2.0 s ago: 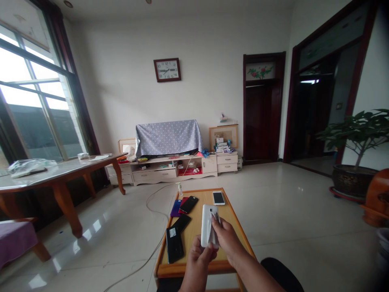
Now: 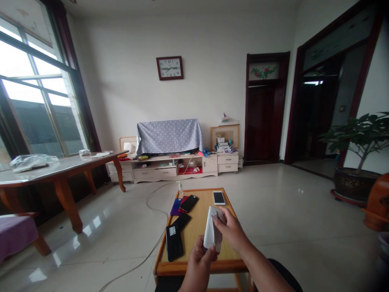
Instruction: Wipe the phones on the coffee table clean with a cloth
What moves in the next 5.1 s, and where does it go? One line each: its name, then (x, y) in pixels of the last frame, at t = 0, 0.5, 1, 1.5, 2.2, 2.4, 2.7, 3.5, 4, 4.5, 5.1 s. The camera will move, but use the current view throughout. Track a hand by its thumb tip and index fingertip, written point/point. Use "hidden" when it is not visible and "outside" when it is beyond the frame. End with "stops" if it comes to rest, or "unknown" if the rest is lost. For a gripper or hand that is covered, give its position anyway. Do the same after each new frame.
small grey cleaning cloth: (217, 226) (216, 233) (216, 233) (215, 233) (217, 227) (213, 232) (212, 232) (208, 227) (217, 226) (218, 223) (211, 234)
left hand: (215, 246)/(214, 246) (210, 246)/(211, 244) (209, 246)/(210, 244) (212, 249)/(212, 249) (214, 250)/(214, 250) (215, 251)/(214, 252) (215, 249)/(213, 249) (214, 251)/(212, 249) (211, 247)/(212, 246) (211, 245)/(212, 245) (208, 241)/(208, 240)
right hand: (214, 218)/(216, 211) (214, 221)/(215, 207) (214, 224)/(215, 208) (214, 222)/(217, 214) (215, 217)/(218, 214) (212, 221)/(217, 214) (210, 224)/(215, 212) (212, 215)/(214, 213) (217, 214)/(216, 209) (216, 211)/(213, 219) (212, 222)/(211, 229)

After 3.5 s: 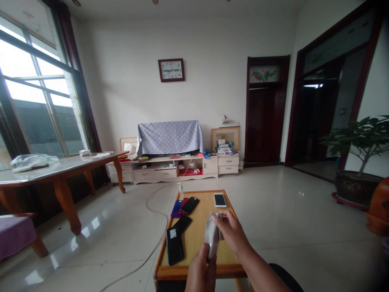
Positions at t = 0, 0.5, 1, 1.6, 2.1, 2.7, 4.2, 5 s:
white smartphone: (213, 237) (213, 231) (214, 232) (210, 227) (212, 227) (216, 230) (214, 230) (206, 245)
small grey cleaning cloth: (211, 230) (221, 229) (221, 226) (215, 237) (219, 230) (225, 227) (218, 224) (213, 235)
left hand: (218, 255)/(216, 253) (215, 250)/(215, 250) (215, 249)/(215, 248) (212, 245)/(211, 243) (212, 244)/(212, 243) (217, 245)/(215, 241) (205, 233)/(217, 233) (193, 231)/(213, 230)
right hand: (215, 217)/(217, 216) (221, 216)/(219, 212) (220, 214)/(217, 222) (216, 225)/(214, 232) (221, 217)/(216, 223) (227, 213)/(224, 218) (222, 220)/(221, 219) (214, 232)/(216, 224)

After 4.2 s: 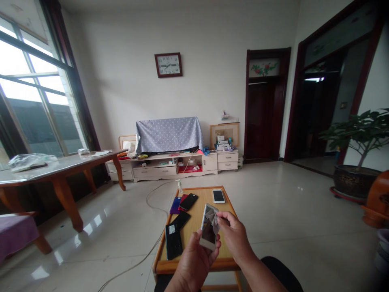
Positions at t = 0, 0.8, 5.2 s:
white smartphone: (210, 226) (202, 241) hidden
small grey cleaning cloth: (213, 220) (208, 231) (201, 234)
left hand: (201, 229)/(213, 229) (188, 228)/(209, 226) unknown
right hand: (218, 216)/(217, 215) (210, 228)/(212, 220) (194, 269)/(194, 245)

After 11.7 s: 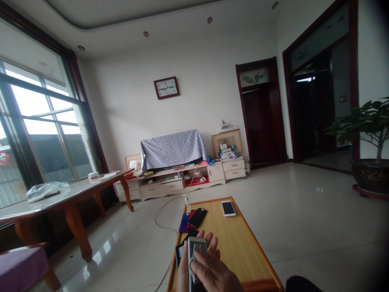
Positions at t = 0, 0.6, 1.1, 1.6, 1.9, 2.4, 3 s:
small grey cleaning cloth: (195, 257) (197, 250) (200, 257) (200, 258) (195, 263) (198, 253) (200, 265)
right hand: (196, 287)/(191, 267) (196, 285)/(195, 255) (200, 291)/(198, 265) (201, 283)/(198, 267) (202, 281)/(196, 272) (201, 277)/(195, 269) (201, 283)/(197, 275)

